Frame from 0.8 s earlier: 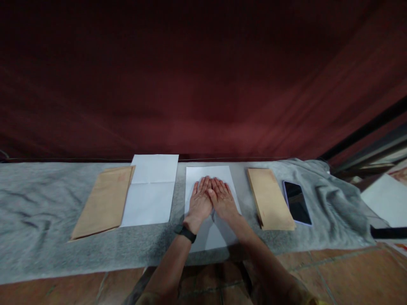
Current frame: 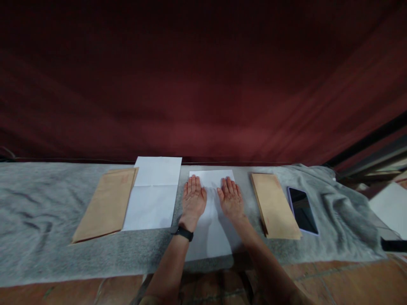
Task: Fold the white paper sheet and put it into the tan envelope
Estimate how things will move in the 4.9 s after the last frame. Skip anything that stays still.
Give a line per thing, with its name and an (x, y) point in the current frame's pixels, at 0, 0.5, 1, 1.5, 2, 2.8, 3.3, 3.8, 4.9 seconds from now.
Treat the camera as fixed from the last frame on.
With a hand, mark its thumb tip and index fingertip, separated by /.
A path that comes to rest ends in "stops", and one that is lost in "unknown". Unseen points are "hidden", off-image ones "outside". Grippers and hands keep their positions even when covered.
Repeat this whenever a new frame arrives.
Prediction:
left hand: (201, 190)/(197, 179) (198, 188)/(194, 177) (211, 187)/(212, 177) (203, 184)/(201, 173) (198, 186)/(194, 174) (214, 223)/(219, 205) (208, 229)/(204, 209) (193, 216)/(187, 205) (183, 213)/(181, 198)
right hand: (220, 190)/(224, 180) (225, 187)/(231, 179) (212, 182)/(211, 176) (215, 180)/(219, 171) (225, 186)/(232, 175) (219, 223)/(221, 204) (233, 220)/(236, 204) (240, 211)/(239, 200) (238, 211)/(231, 207)

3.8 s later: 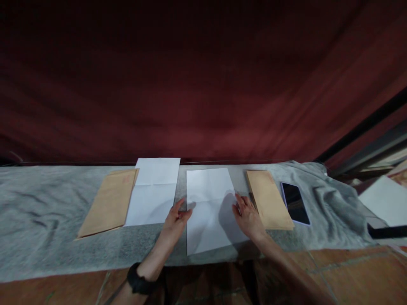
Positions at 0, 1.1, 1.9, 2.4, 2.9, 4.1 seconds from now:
white paper sheet: (213, 208) (205, 205) (210, 194) (211, 201) stops
left hand: (191, 211)/(185, 201) (181, 208)/(179, 195) (190, 207)/(184, 218) (189, 212)/(184, 218) (199, 216)/(201, 212) (204, 222)/(206, 203)
right hand: (236, 206)/(234, 196) (232, 204)/(227, 201) (235, 203)/(233, 200) (237, 209)/(238, 196) (236, 209)/(236, 198) (209, 220)/(209, 203)

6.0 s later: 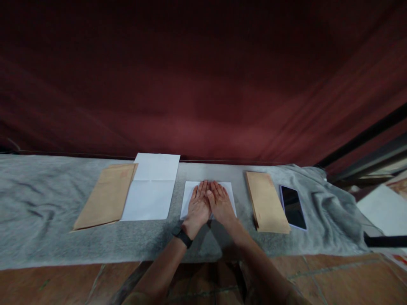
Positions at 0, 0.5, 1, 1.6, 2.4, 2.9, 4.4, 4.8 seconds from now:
left hand: (208, 199)/(210, 186) (202, 196)/(199, 183) (199, 197)/(193, 184) (195, 201)/(188, 188) (208, 217)/(211, 199) (204, 212)/(200, 195) (208, 198)/(210, 184) (207, 198)/(209, 185)
right hand: (210, 193)/(209, 185) (209, 197)/(212, 186) (216, 198)/(222, 186) (222, 201)/(231, 188) (208, 215)/(210, 198) (216, 213)/(220, 197) (212, 196)/(210, 185) (210, 196)/(210, 186)

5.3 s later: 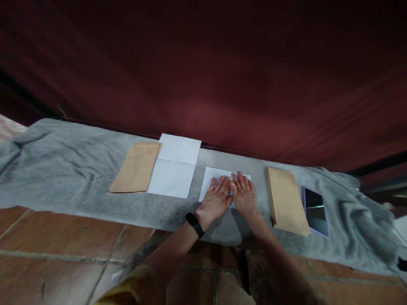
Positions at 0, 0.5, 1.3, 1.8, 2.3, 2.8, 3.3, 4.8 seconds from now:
left hand: (232, 197)/(231, 184) (237, 220)/(233, 195) (226, 190)/(226, 177) (226, 188)/(225, 176) (225, 188)/(221, 174) (224, 188)/(217, 174) (223, 196)/(228, 182) (226, 183)/(228, 173)
right hand: (233, 187)/(233, 176) (233, 188)/(234, 176) (232, 186)/(233, 175) (232, 187)/(233, 176) (233, 187)/(232, 177) (240, 189)/(244, 178) (225, 201)/(228, 185) (230, 182)/(231, 173)

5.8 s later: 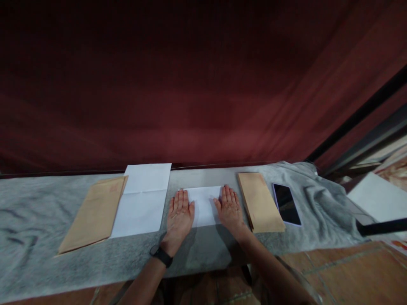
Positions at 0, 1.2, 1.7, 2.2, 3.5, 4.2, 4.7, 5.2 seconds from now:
left hand: (191, 205)/(185, 192) (201, 217)/(195, 201) (196, 217)/(190, 201) (217, 247)/(212, 221) (197, 220)/(199, 221) (207, 204)/(205, 190) (203, 201)/(201, 188) (191, 203)/(183, 191)
right hand: (217, 201)/(224, 187) (213, 215)/(218, 198) (218, 209)/(222, 195) (203, 213)/(201, 202) (202, 228)/(199, 210) (206, 254)/(201, 229) (214, 230)/(212, 211) (219, 214)/(226, 199)

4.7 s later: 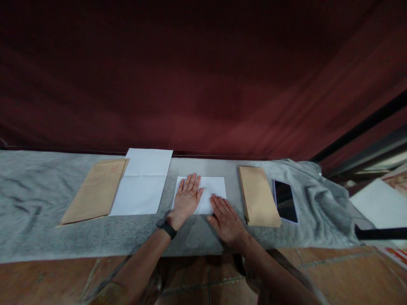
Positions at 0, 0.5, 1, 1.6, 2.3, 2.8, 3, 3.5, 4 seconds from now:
left hand: (201, 190)/(201, 178) (189, 190)/(182, 178) (202, 196)/(204, 182) (196, 191)/(193, 180) (189, 191)/(182, 179) (188, 191)/(179, 180) (190, 192)/(184, 180) (197, 199)/(200, 185) (193, 194)/(190, 181)
right hand: (209, 219)/(209, 201) (216, 204)/(224, 190) (203, 194)/(205, 181) (205, 191)/(211, 179) (212, 190)/(220, 179) (216, 192)/(225, 180) (215, 191)/(223, 178) (202, 200)/(203, 187) (207, 198)/(211, 185)

